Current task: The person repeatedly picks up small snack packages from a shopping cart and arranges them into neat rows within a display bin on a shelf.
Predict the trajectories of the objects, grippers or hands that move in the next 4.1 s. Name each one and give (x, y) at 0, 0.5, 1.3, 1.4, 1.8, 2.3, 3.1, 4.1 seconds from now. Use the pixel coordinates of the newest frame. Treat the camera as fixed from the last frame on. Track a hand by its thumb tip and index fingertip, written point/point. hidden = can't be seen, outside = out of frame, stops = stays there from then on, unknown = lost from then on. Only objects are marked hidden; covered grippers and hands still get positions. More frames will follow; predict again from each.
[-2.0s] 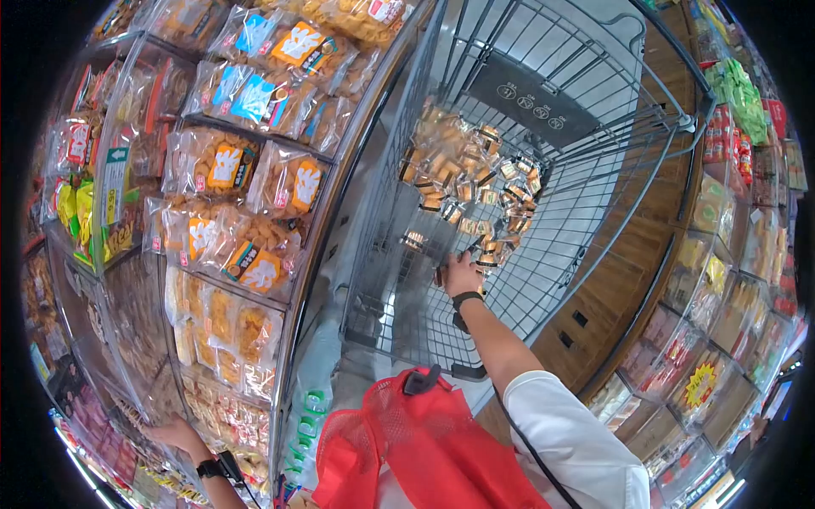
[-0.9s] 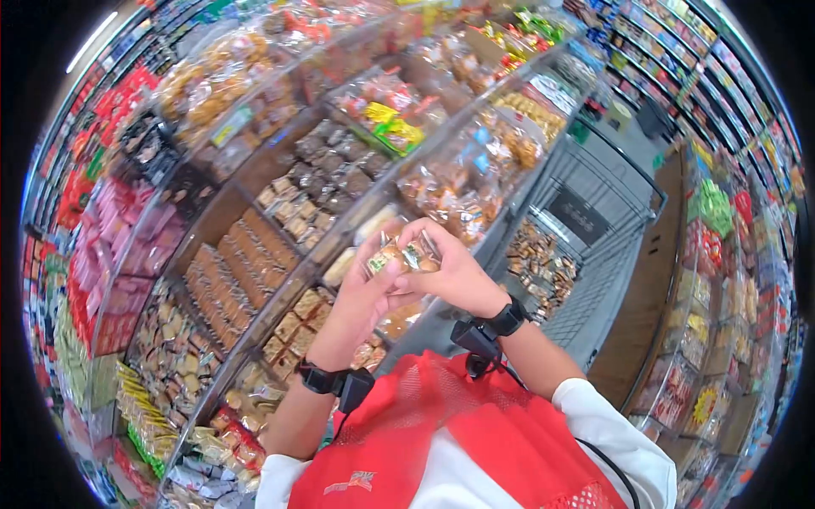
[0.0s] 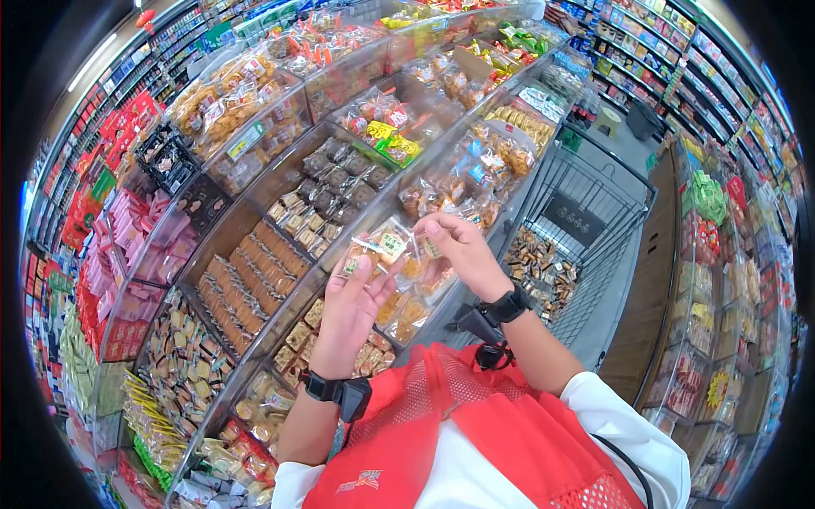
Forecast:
bunch of small wrapped brown snacks: (386, 251) (394, 233) (406, 222) (410, 222) (408, 218) (390, 227) (298, 287) (227, 255)
left hand: (365, 260)/(367, 238) (381, 256)/(358, 220) (403, 243)/(385, 217) (406, 242)/(390, 217) (389, 240)/(391, 227) (384, 235)/(394, 222) (307, 284)/(298, 273) (230, 271)/(216, 267)
right hand: (429, 223)/(417, 228) (432, 222)/(430, 210) (438, 201)/(421, 199) (438, 200)/(420, 197) (430, 199)/(423, 184) (404, 211)/(397, 198) (320, 303)/(291, 261) (235, 260)/(231, 239)

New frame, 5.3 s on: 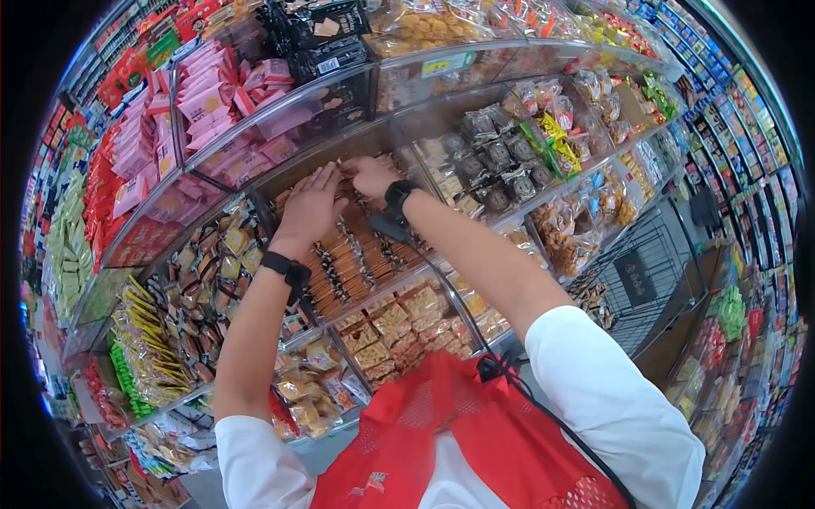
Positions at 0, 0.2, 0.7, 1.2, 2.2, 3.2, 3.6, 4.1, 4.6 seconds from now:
left hand: (340, 202)/(337, 173) (335, 199)/(336, 172) (333, 189)/(337, 175) (606, 315)/(615, 303) (597, 282)/(604, 282) stops
right hand: (351, 179)/(339, 172) (359, 182)/(348, 171) (647, 293)/(637, 287) (587, 349)/(589, 347) (591, 321)/(595, 320) (592, 309)/(591, 314) (588, 309)/(593, 313) (609, 314)/(610, 319) (602, 312)/(606, 310)

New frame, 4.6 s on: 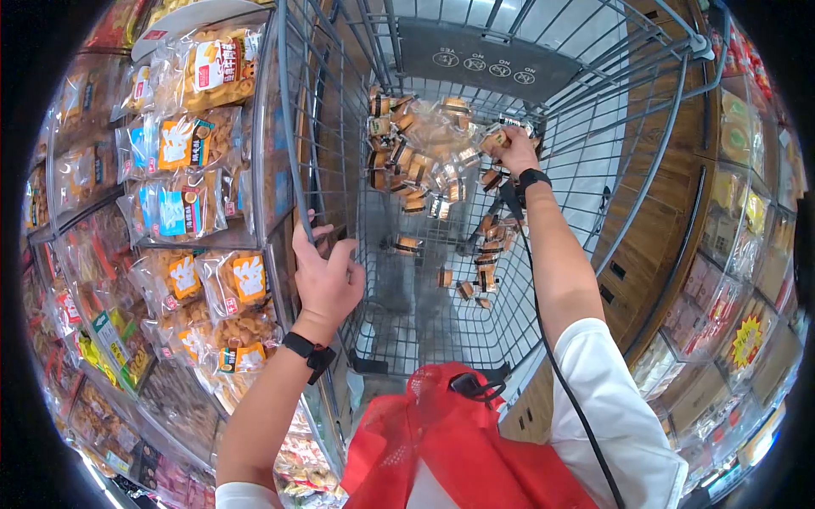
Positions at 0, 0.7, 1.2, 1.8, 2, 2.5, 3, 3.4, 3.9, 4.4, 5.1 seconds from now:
bunch of small wrapped brown snacks: (497, 143) (483, 162) (402, 385) outside outside (196, 492) (194, 460) (193, 461) stops
left hand: (344, 262)/(351, 243) (346, 262)/(352, 244) (333, 318)/(316, 283) outside outside (196, 495)/(185, 477) (204, 469)/(184, 462) (205, 468)/(190, 461) (208, 475)/(199, 467) (198, 471)/(188, 466) (196, 468)/(184, 462)
right hand: (491, 149)/(501, 131) (476, 169)/(492, 151) (397, 408)/(410, 367) outside outside (208, 500)/(189, 494) (204, 459)/(182, 450) (205, 464)/(184, 453) (196, 460)/(182, 457) (195, 459)/(183, 460) (195, 457)/(188, 450)

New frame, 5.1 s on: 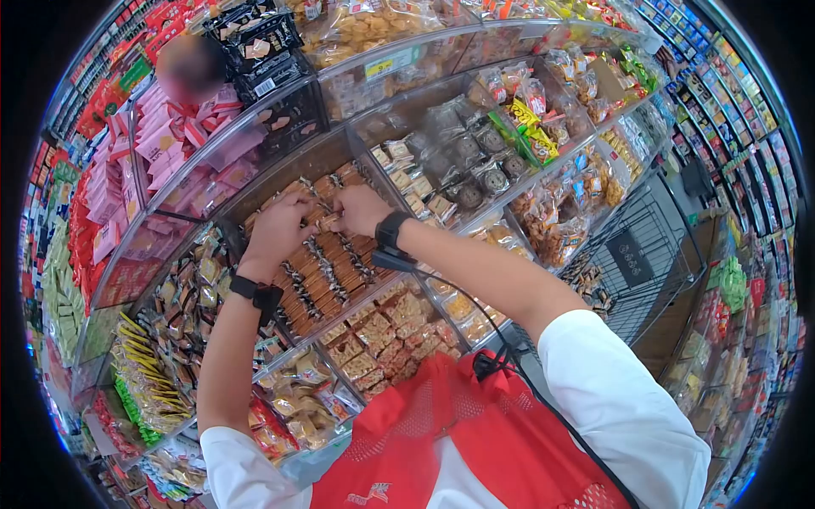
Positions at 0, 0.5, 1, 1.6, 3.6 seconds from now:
right hand: (336, 229)/(341, 215) (322, 233)/(324, 224) (317, 224)/(315, 220) (608, 333)/(605, 333) (574, 254)/(572, 255)

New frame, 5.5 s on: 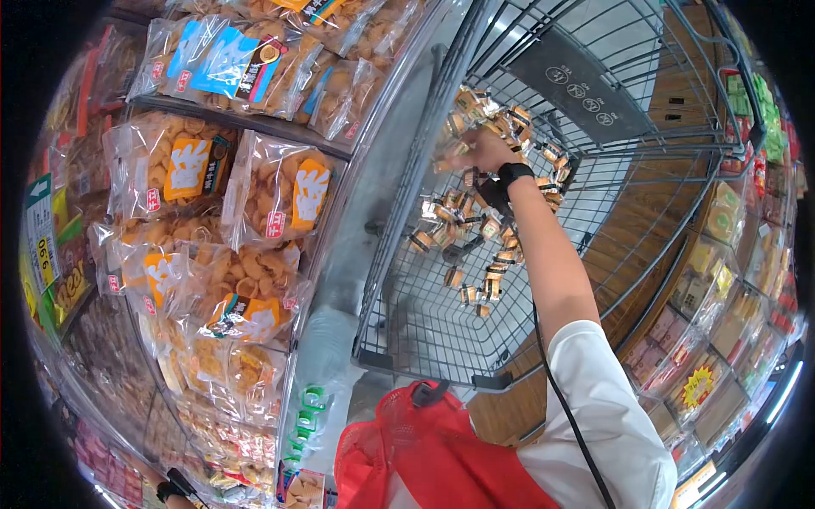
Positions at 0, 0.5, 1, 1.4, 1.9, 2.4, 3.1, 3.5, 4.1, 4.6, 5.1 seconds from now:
bunch of small wrapped brown snacks: (453, 153) (451, 137) (460, 163) (526, 290) outside (123, 455) (123, 452) (129, 449) hidden hidden hidden
right hand: (452, 165)/(461, 141) (454, 159)/(444, 135) (454, 183)/(466, 153) (557, 296)/(530, 263) outside (141, 461)/(123, 454) (128, 454)/(111, 440) (137, 450)/(140, 443) unknown

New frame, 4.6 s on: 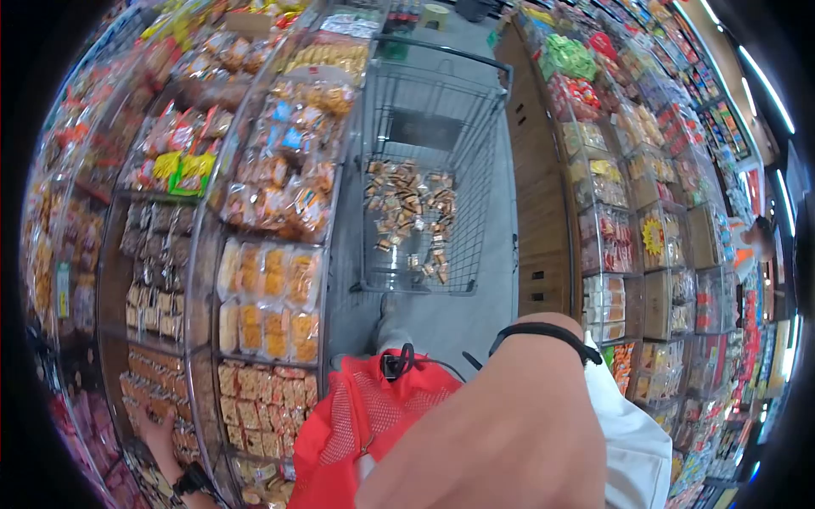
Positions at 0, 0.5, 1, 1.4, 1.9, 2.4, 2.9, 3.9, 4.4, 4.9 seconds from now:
bunch of small wrapped brown snacks: hidden hidden hidden (420, 220) (403, 221) (392, 213) (403, 225) (406, 235) (388, 243) (409, 223)
left hand: (168, 417)/(147, 402) (165, 415)/(139, 403) (161, 405)/(147, 405) (180, 379)/(160, 380) (169, 417)/(154, 414) (163, 443)/(151, 435) (166, 439)/(152, 430) (162, 443)/(151, 438) (160, 453)/(152, 450) (175, 414)/(159, 415)
right hand: (510, 471)/(457, 490) (465, 176)/(437, 178) (424, 230)/(429, 231) (414, 221)/(424, 222) (401, 221)/(403, 215) (395, 216)/(390, 217) (409, 229)/(403, 226) (402, 241)/(405, 236) (386, 248)/(391, 235) (403, 228)/(404, 225)

